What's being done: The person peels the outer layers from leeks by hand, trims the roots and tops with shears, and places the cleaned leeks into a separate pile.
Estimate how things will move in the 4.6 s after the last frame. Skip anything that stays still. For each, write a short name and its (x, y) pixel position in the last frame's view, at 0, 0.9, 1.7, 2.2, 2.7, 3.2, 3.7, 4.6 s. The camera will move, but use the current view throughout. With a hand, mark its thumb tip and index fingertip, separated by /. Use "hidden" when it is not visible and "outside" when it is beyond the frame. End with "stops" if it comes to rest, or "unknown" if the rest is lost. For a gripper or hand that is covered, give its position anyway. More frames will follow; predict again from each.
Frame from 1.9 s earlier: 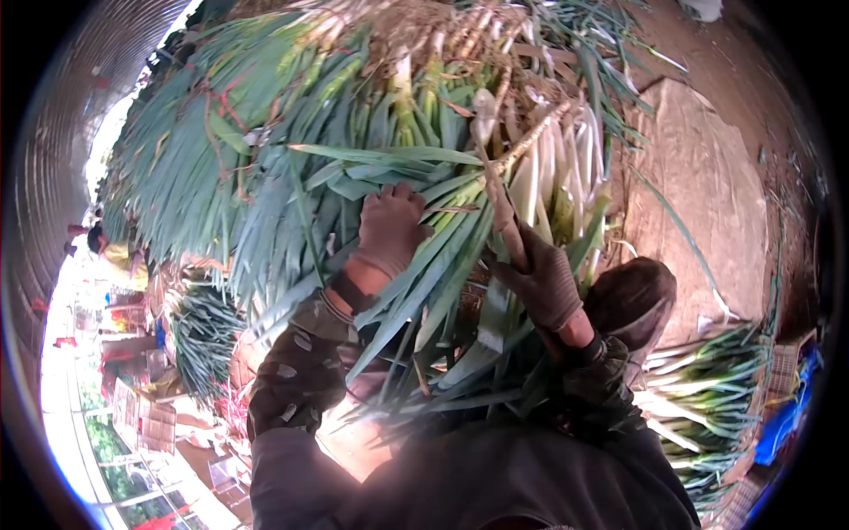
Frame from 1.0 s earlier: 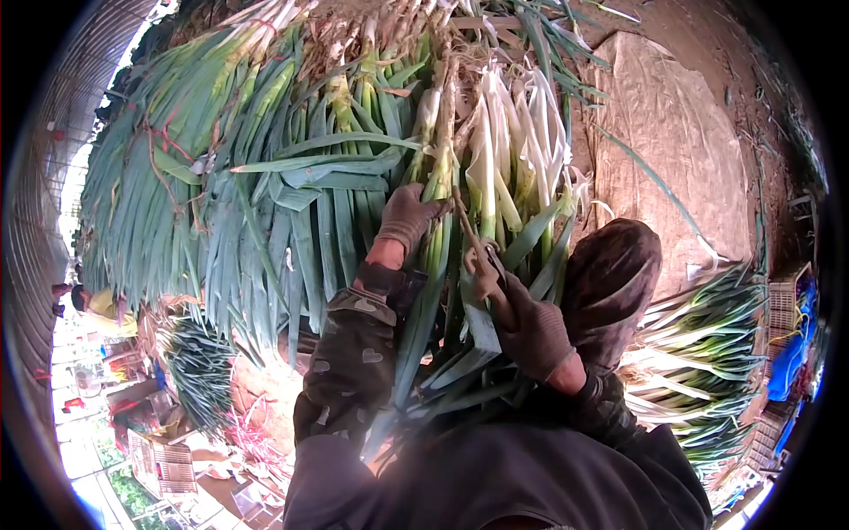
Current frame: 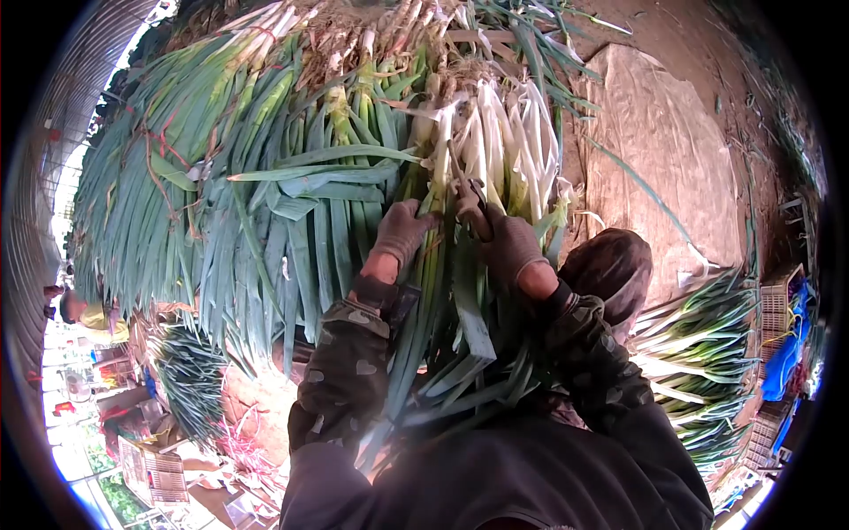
cloth-wrapped peeling tool with metal tip: (470, 208) (462, 133) (469, 217) (499, 205) (482, 248) (465, 191) (455, 158) (444, 140)
long leek with straight white stalk: (436, 196) (427, 204) (467, 217) stops
slender leek with green leaves: (413, 170) (413, 170) (413, 170) (431, 163) (440, 169) (434, 180) (428, 186) (407, 188)
left hand: (435, 215)/(423, 215) (429, 214)/(430, 213) (409, 204)/(407, 189) (432, 178)/(418, 171) (443, 184)/(430, 187) (441, 195)/(424, 194) (440, 201)/(421, 198) (407, 216)/(403, 213)
right hand: (476, 231)/(489, 221) (462, 153)/(475, 146) (484, 257)/(485, 226) (506, 252)/(509, 211) (499, 295)/(504, 252) (479, 221)/(487, 204) (459, 169)/(474, 168) (440, 157)/(459, 160)

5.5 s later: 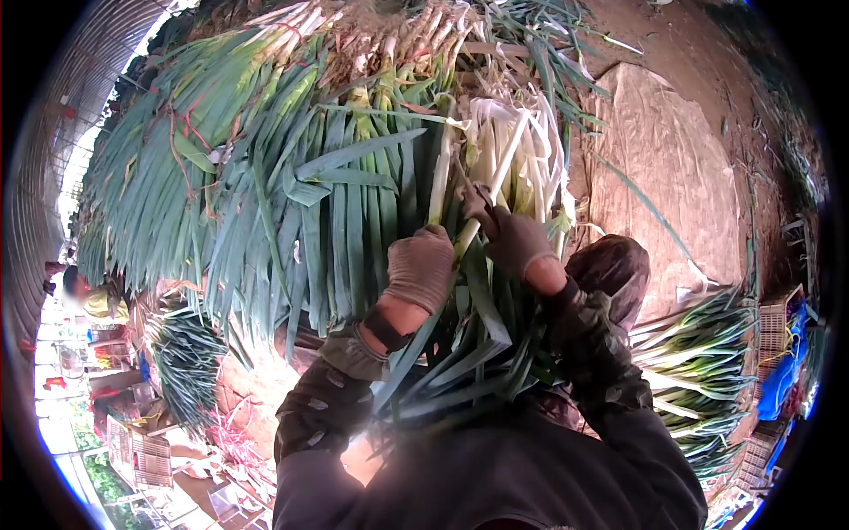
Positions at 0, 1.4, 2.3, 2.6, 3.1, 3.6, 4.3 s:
cloth-wrapped peeling tool with metal tip: (476, 205) (446, 205) (428, 192) (424, 199) (420, 224) (394, 154) (387, 121)
slender leek with green leaves: (435, 219) (483, 272) (453, 250) stops
thick leek with white stalk: hidden (355, 120) (362, 106) (366, 128) (369, 145) (363, 135) (369, 134)
left hand: (432, 251)/(426, 237) (488, 309)/(488, 300) (380, 152)/(358, 141) (385, 180)/(363, 169) (381, 189)/(357, 164) (374, 188)/(368, 167) (376, 183)/(361, 164)
right hand: (487, 236)/(499, 223) (472, 250)/(468, 208) (449, 238)/(444, 200) (447, 244)/(444, 201) (443, 262)/(441, 222) (412, 187)/(414, 153) (398, 148)/(410, 130)

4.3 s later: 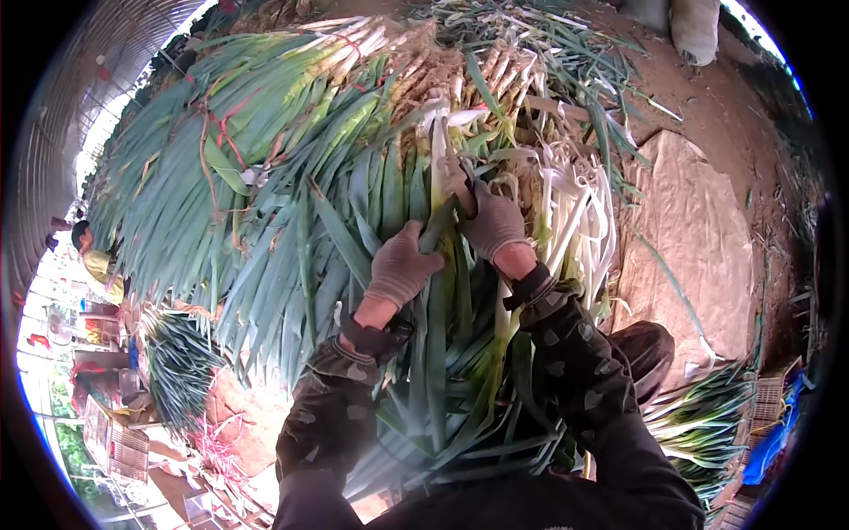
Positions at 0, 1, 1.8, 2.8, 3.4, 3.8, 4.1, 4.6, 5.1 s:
cloth-wrapped peeling tool with metal tip: (458, 183) (469, 199) (522, 300) (499, 215) (517, 206) (520, 247) (504, 269) (495, 236) (489, 195)
thick leek with white stalk: (442, 199) (436, 200) (491, 247) (555, 192) stops
thick leek with white stalk: hidden hidden hidden (458, 160) (457, 129) (473, 150) (468, 170) (463, 192) (459, 203)
left hand: (440, 255)/(422, 227) (430, 254)/(424, 223) (467, 265)/(455, 247) (445, 191)/(448, 184) (469, 143)/(462, 135) (474, 177)/(457, 161) (476, 198)/(450, 182) (471, 211)/(448, 202) (467, 233)/(446, 221)
right hand: (466, 216)/(480, 197) (478, 238)/(483, 213) (538, 357)/(543, 316) (515, 256)/(516, 235) (525, 262)/(528, 230) (530, 294)/(536, 252) (514, 317)/(528, 272) (505, 261)/(516, 247) (489, 209)/(505, 203)

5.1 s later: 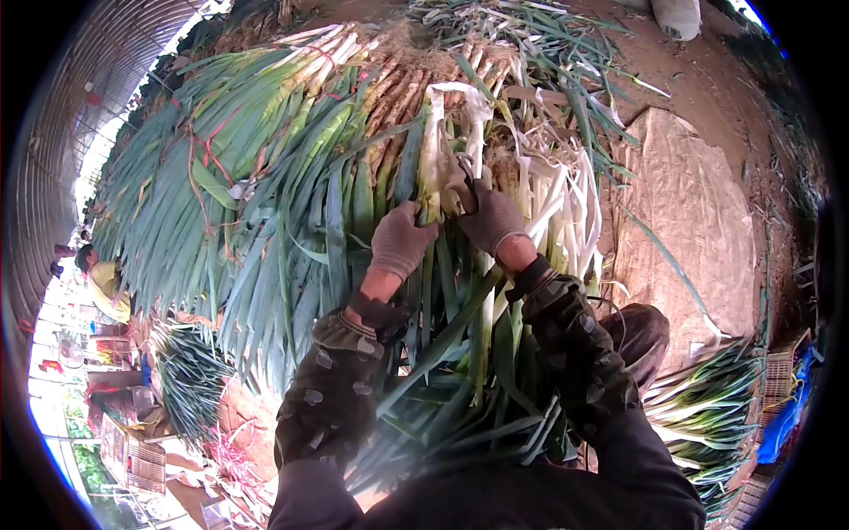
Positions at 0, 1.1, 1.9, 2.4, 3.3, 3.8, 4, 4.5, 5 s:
cloth-wrapped peeling tool with metal tip: (462, 188) (483, 286) (535, 335) (520, 399) (498, 451) stops
thick leek with white stalk: (430, 199) (427, 217) (442, 230) (439, 227) (445, 225) (467, 210) (483, 209) (510, 221) (584, 237)
strip of white leek skin with leaf: hidden hidden hidden hidden (446, 132) (446, 132) (459, 128) (450, 69) (388, 64)
left hand: (438, 227)/(419, 217) (439, 236)/(428, 221) (454, 252)/(433, 233) (445, 248)/(433, 232) (454, 251)/(446, 242) (475, 258)/(462, 244) (474, 198)/(461, 213) (433, 75)/(428, 82) (356, 73)/(350, 77)
right hand: (458, 202)/(476, 194) (499, 334)/(500, 287) (535, 398)/(541, 351) (528, 452)/(535, 408) (478, 228)/(497, 226) (468, 164)/(461, 182) (479, 166)/(470, 181) (506, 210)/(494, 224) (586, 233)/(566, 246)

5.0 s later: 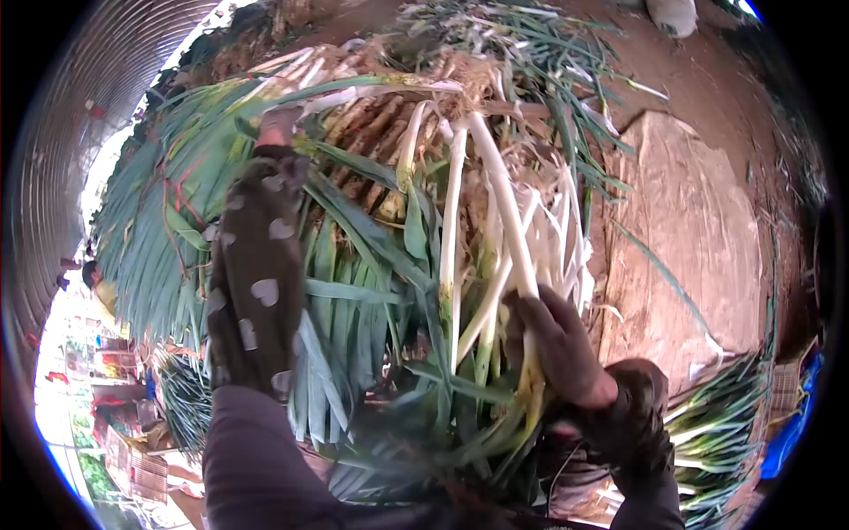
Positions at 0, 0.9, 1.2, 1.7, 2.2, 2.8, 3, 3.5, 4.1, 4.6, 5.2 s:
thick leek with white stalk: (447, 272) (447, 272) (447, 272) (447, 272) (451, 276) (520, 273) (508, 270) (511, 273) (513, 282) (503, 279) (519, 310)
thick leek with white stalk: (529, 298) (515, 312) (556, 342) (549, 297) (527, 289) (537, 277) (525, 274) (531, 276) (536, 285) (527, 281) (539, 306)
strip of white leek skin with leaf: (338, 97) (338, 98) (306, 91) (299, 163) (299, 163) (299, 163) (299, 163) (299, 163) hidden hidden hidden
crumpled white leek peel: hidden hidden hidden hidden (488, 140) (552, 134) (539, 114) (512, 97) (348, 181) (259, 233) (259, 233)
left hand: (311, 107)/(307, 111) (428, 86)/(429, 83) (298, 102)/(302, 101) (439, 265)/(434, 252) (455, 289)/(449, 270) (484, 294)/(477, 266) (532, 148)/(498, 115) (502, 126)/(497, 118) (435, 139)/(434, 117) (544, 90)/(529, 79) (254, 92)/(255, 82)
right hand: (529, 296)/(509, 307) (507, 322)/(496, 334) (553, 356)/(536, 343) (540, 259)/(536, 257) (510, 262)/(515, 259) (536, 238)/(527, 231) (514, 241)/(511, 228) (515, 258)/(500, 249) (518, 276)/(502, 263) (501, 277)/(491, 264) (509, 295)/(492, 289)

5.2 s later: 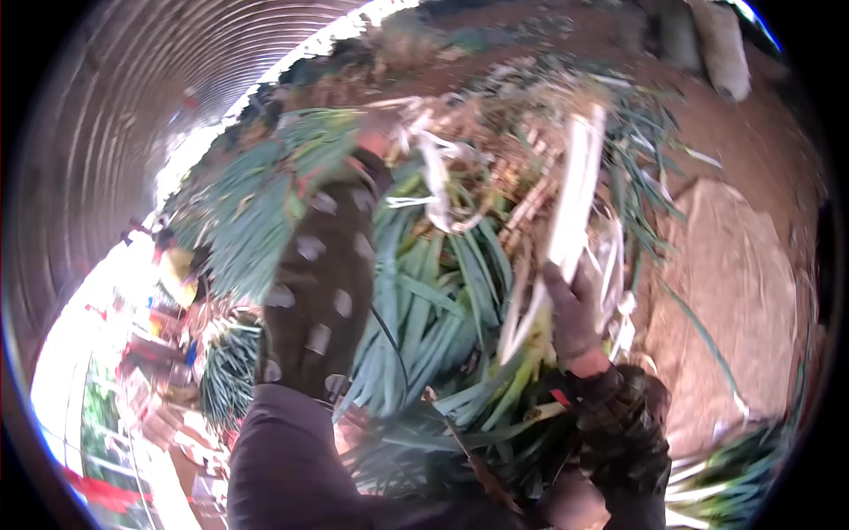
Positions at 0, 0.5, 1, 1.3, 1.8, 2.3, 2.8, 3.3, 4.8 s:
thick leek with white stalk: (553, 278) (536, 279) (497, 277) (422, 274) (462, 243) outside (505, 303) (513, 308) (671, 502)
thick leek with white stalk: (566, 278) (549, 280) (508, 282) (420, 288) (463, 283) outside (511, 283) (544, 287) (674, 529)
left hand: (394, 125)/(395, 118) (543, 313)/(542, 303) (514, 286)/(526, 270) (430, 248)/(451, 240) (426, 342)/(439, 271) (430, 319)/(428, 296) (486, 303)/(450, 275) (476, 370)/(485, 367) (478, 337)/(478, 323)
right hand: (547, 265)/(539, 267) (550, 256)/(549, 246) (499, 296)/(514, 247) (500, 187)/(497, 88) outside (634, 153)/(657, 145) (547, 414)/(560, 408) (529, 418)/(532, 425) (644, 528)/(642, 528)

